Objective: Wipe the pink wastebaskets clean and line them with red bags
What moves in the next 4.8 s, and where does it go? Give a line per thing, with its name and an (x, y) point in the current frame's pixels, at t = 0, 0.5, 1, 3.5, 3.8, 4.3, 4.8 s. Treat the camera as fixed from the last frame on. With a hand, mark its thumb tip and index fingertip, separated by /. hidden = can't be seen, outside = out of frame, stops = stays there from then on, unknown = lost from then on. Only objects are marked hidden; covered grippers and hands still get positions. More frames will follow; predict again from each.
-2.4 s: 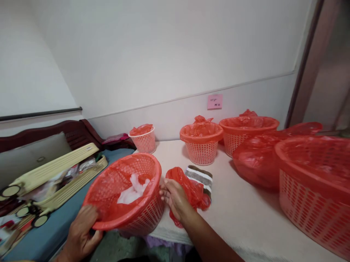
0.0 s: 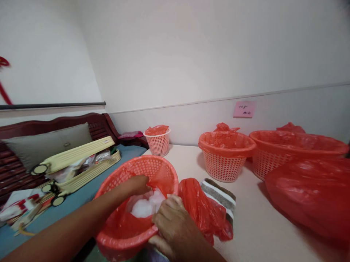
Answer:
pink wastebasket lined with a red bag: (137, 207) (123, 215) (124, 214) (141, 207) (148, 200) (142, 208) (138, 210)
white cotton wad: hidden hidden (147, 207) (151, 208) (147, 201) (138, 206) (134, 211)
right hand: (148, 240)/(158, 229) outside outside (195, 187)/(191, 186) (191, 198)/(185, 189) (170, 213)/(165, 213) (182, 210)/(172, 213)

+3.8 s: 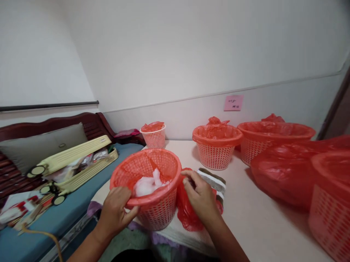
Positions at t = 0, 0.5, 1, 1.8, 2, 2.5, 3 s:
pink wastebasket lined with a red bag: (149, 186) (144, 192) (140, 194) (137, 194) (137, 194) (141, 193) (145, 193)
white cotton wad: (148, 186) (143, 188) (141, 192) (135, 193) (135, 193) (139, 192) (143, 192)
left hand: (136, 202)/(130, 206) (125, 201)/(130, 195) (110, 209)/(114, 193) (121, 209)/(122, 212) (127, 199)/(124, 207) (119, 210)/(122, 196) (104, 190)/(105, 184)
right hand: (186, 180)/(180, 174) (168, 194)/(164, 195) (178, 191)/(170, 194) (136, 220)/(145, 215) (135, 220)/(146, 215) (148, 214)/(152, 217) (155, 214)/(156, 219)

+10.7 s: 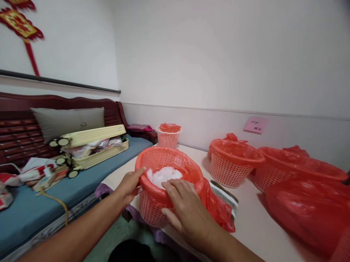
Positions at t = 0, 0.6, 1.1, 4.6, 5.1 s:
pink wastebasket lined with a red bag: (166, 183) (164, 178) (171, 180) (169, 205) (168, 223)
left hand: (150, 169)/(149, 173) (157, 179)/(155, 179) (151, 187)/(151, 188) unknown
right hand: (166, 209)/(161, 186) (181, 182)/(181, 184) (205, 182)/(195, 174) (218, 210)/(212, 205) (222, 239)/(212, 227)

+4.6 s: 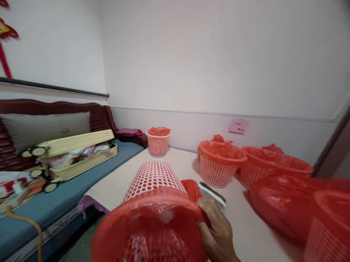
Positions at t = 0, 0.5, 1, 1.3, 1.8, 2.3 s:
pink wastebasket lined with a red bag: (152, 215) (150, 235) (162, 237) (158, 230) (151, 228) (148, 220)
white cotton wad: hidden hidden (153, 244) (148, 229) (142, 227) (134, 231)
right hand: (201, 214)/(194, 210) (204, 245)/(195, 233) (194, 207)/(188, 206) (182, 184)/(179, 184) (158, 209)/(152, 198) (135, 218)/(134, 209)

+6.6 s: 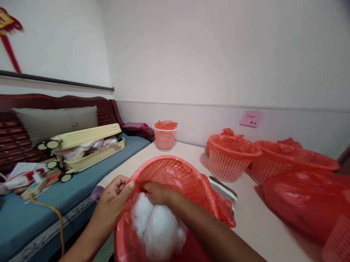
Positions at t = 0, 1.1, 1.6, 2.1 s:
pink wastebasket lined with a red bag: (166, 211) (169, 210) (163, 212) (156, 210)
left hand: (135, 181)/(132, 189) (139, 182)/(134, 191) (130, 184)/(126, 192) (124, 179)/(119, 186)
right hand: (144, 195)/(140, 192) (159, 187)/(157, 179) (159, 198)/(160, 194) unknown

